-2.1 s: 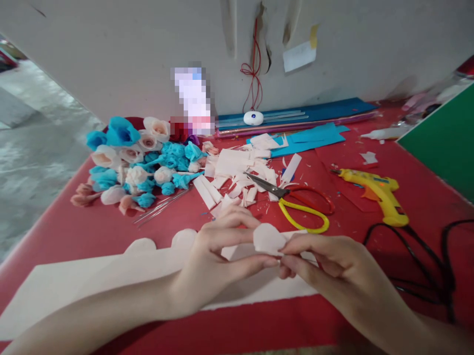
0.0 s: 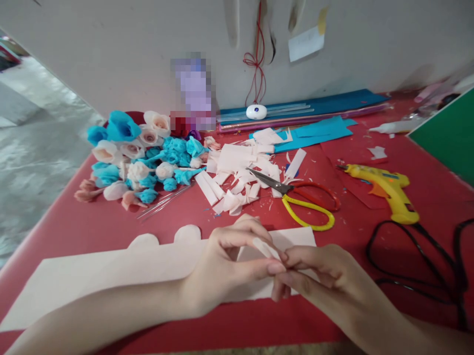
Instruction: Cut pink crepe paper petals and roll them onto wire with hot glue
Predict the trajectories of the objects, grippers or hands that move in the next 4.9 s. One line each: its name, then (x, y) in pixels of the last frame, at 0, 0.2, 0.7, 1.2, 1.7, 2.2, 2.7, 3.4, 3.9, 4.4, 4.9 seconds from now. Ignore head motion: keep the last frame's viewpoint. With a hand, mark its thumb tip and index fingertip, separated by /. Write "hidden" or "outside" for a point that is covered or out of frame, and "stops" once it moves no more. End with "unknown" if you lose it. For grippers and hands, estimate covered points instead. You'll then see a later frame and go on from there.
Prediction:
pink crepe paper petal on thin wire: (267, 249) (266, 249) (272, 244) (270, 247) (275, 245) (274, 254) (287, 311) (286, 297) (273, 243) (267, 231) (276, 229)
left hand: (285, 268)/(289, 265) (286, 267)/(288, 266) (283, 262)/(291, 268) (281, 260)/(289, 260) (281, 258)/(292, 271) (277, 262)/(283, 265) (274, 283)/(293, 290) (278, 281)/(295, 281) (276, 253)/(290, 257) (271, 230)/(279, 240) (263, 227)/(273, 210)
right hand: (277, 264)/(278, 299) (275, 268)/(278, 300) (277, 264)/(281, 296) (279, 268)/(275, 286) (284, 265)/(289, 303) (281, 262)/(282, 290) (289, 287)/(278, 298) (289, 273)/(281, 295) (282, 257)/(293, 301) (288, 248)/(269, 264) (285, 248)/(276, 267)

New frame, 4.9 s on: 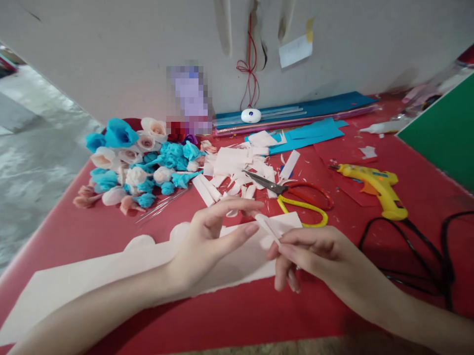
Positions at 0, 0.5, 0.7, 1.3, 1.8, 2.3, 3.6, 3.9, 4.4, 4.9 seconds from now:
pink crepe paper petal on thin wire: (268, 228) (269, 263) (259, 267) (259, 266) (265, 261) (265, 259) (269, 250) stops
left hand: (256, 226)/(265, 209) (251, 247)/(267, 260) (256, 257)/(270, 265) (252, 251)/(268, 266) (264, 267)/(266, 267) (264, 267)/(267, 264) (268, 253)/(273, 256) stops
right hand: (276, 245)/(268, 264) (275, 265)/(283, 304) (277, 273)/(288, 314) (285, 273)/(289, 306) (290, 264)/(275, 276) (293, 257)/(279, 260) (284, 263)/(272, 269) (283, 263)/(273, 278) (277, 261)/(272, 271) (280, 259)/(272, 269)

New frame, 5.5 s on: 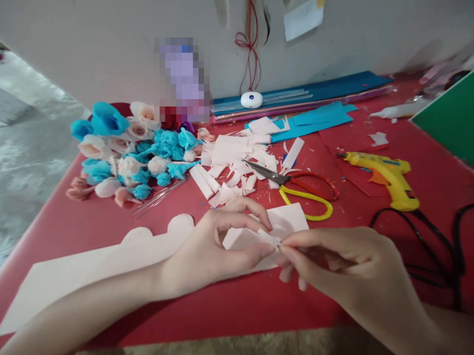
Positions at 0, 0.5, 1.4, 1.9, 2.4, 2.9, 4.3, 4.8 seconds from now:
pink crepe paper petal on thin wire: (270, 239) (270, 235) (280, 215) (271, 231) (269, 236) (272, 229) (273, 248) (271, 244)
round pink crepe paper petal: hidden hidden (251, 223) (242, 225) (241, 230) (240, 220) (277, 278) (273, 275)
left hand: (269, 246)/(277, 250) (274, 242)/(279, 244) (269, 227)/(266, 221) (273, 242)/(263, 238) (271, 247)/(259, 242) (264, 233)/(263, 228) (273, 252)/(281, 253) (269, 246)/(278, 250)
right hand: (288, 253)/(277, 263) (287, 245)/(286, 259) (286, 229)/(281, 241) (277, 242)/(278, 267) (276, 244)/(282, 275) (279, 241)/(280, 263) (283, 262)/(283, 277) (277, 254)/(277, 273)

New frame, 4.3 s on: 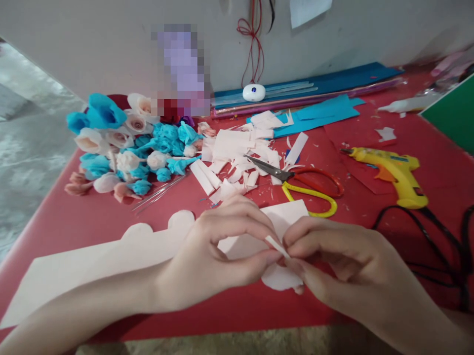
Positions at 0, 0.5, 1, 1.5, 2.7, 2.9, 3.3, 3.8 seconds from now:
pink crepe paper petal on thin wire: (277, 247) (276, 242) (277, 240) (277, 238) (273, 239) (276, 237) (275, 235) (271, 237)
round pink crepe paper petal: (281, 278) (278, 274) (281, 266) (282, 261) (278, 262) stops
left hand: (277, 250)/(286, 252) (273, 245)/(283, 249) (276, 249)/(284, 252) (275, 245)/(284, 247) (271, 244)/(279, 248) (273, 243)/(281, 246) (273, 242)/(281, 244) (267, 245)/(274, 247)
right hand: (288, 261)/(288, 277) (281, 253)/(282, 273) (288, 259)/(292, 273) (286, 254)/(291, 269) (281, 252)/(283, 270) (282, 249)/(284, 266) (284, 251)/(286, 263) (285, 254)/(284, 271)

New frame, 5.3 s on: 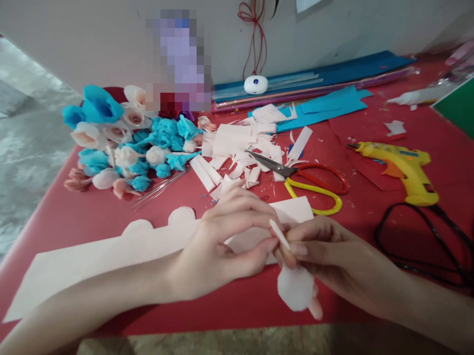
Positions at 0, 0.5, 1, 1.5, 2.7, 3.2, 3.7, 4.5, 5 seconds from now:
round pink crepe paper petal: (295, 287) (290, 279) (290, 279) (285, 282) (281, 257) (285, 265) (289, 276) (289, 270) (282, 253)
left hand: (273, 239)/(287, 239) (276, 242)/(283, 244) (273, 238)/(281, 243) (270, 239)/(276, 247) (272, 238)/(281, 242) (278, 239)/(287, 241) (275, 242)/(288, 247) (272, 235)/(283, 233) (273, 235)/(281, 235)
right hand: (291, 249)/(294, 268) (288, 249)/(286, 264) (284, 248)/(283, 265) (283, 251)/(285, 266) (288, 244)/(283, 260) (287, 242)/(288, 260) (288, 247)/(290, 262) (289, 242)/(292, 259) (288, 240)/(287, 254)

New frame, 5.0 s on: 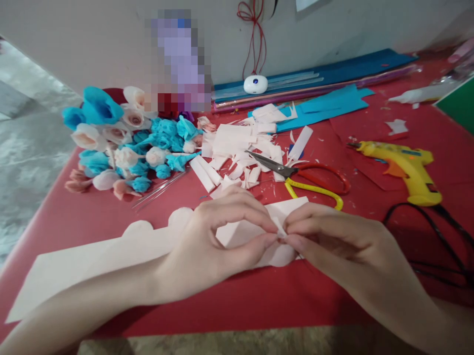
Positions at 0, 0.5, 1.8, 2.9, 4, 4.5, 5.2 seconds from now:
pink crepe paper petal on thin wire: (281, 231) (282, 241) (289, 239) (288, 238) (283, 238) (286, 234) (287, 233)
round pink crepe paper petal: (281, 254) (286, 253) (281, 262) (287, 262) (284, 261) (287, 258) (290, 258)
left hand: (273, 237)/(281, 237) (266, 243)/(280, 248) (278, 250)/(285, 253) (282, 244)/(290, 245) (279, 245)/(278, 247) (278, 238)/(278, 245) (286, 251)/(281, 246)
right hand: (288, 242)/(287, 256) (290, 243)/(288, 248) (284, 247)/(291, 255) (286, 248)/(296, 254) (282, 250)/(289, 253) (281, 242)/(287, 250) (281, 236)/(287, 247)

